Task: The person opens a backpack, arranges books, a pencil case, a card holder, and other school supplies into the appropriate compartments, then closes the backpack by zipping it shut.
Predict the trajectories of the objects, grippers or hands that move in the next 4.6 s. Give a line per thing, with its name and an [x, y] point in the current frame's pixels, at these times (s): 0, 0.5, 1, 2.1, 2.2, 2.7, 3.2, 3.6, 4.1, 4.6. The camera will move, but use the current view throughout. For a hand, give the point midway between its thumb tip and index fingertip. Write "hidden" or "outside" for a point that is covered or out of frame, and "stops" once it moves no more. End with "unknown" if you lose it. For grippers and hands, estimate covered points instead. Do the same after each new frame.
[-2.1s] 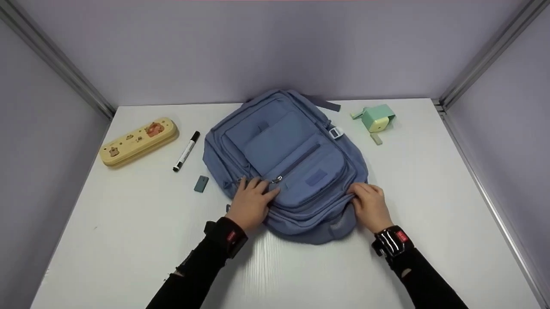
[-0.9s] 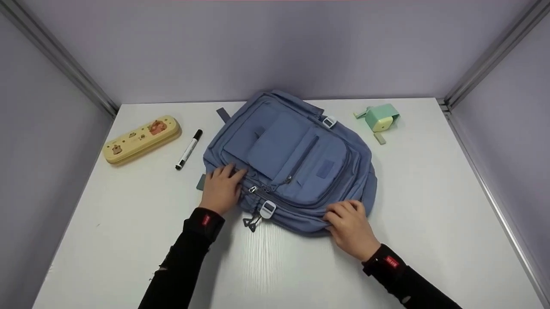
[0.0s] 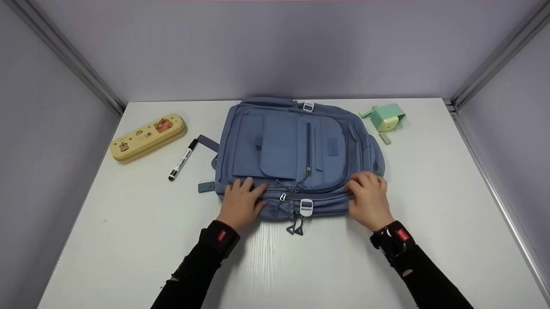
left hand: [266, 193] [266, 193] [265, 193] [265, 194] [265, 192] [339, 195] [338, 200] [326, 208] [286, 209] [267, 201]
right hand: [349, 195] [277, 203] [285, 201] [370, 181] [369, 182] [370, 183] [366, 192] [373, 187] [377, 185] [373, 190]

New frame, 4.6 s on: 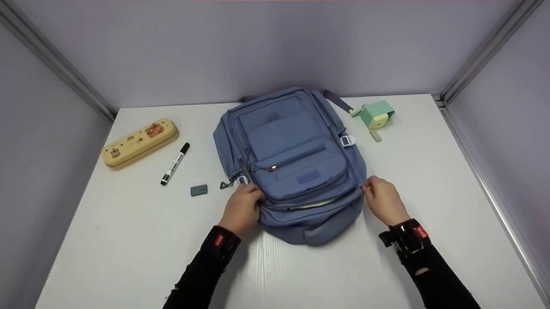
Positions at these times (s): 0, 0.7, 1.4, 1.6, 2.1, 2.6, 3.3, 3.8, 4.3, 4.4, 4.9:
left hand: [259, 201] [322, 211] [297, 225] [296, 225] [295, 224] [294, 221] [256, 218] [145, 159] [128, 167] [125, 165] [125, 163]
right hand: [364, 187] [360, 192] [352, 176] [350, 160] [343, 142] [346, 169] [336, 203] [335, 185] [339, 151] stops

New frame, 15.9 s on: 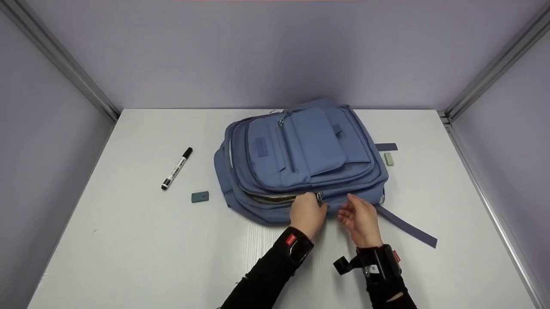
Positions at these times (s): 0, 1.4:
left hand: [323, 206] [271, 207]
right hand: [347, 197] [332, 191]

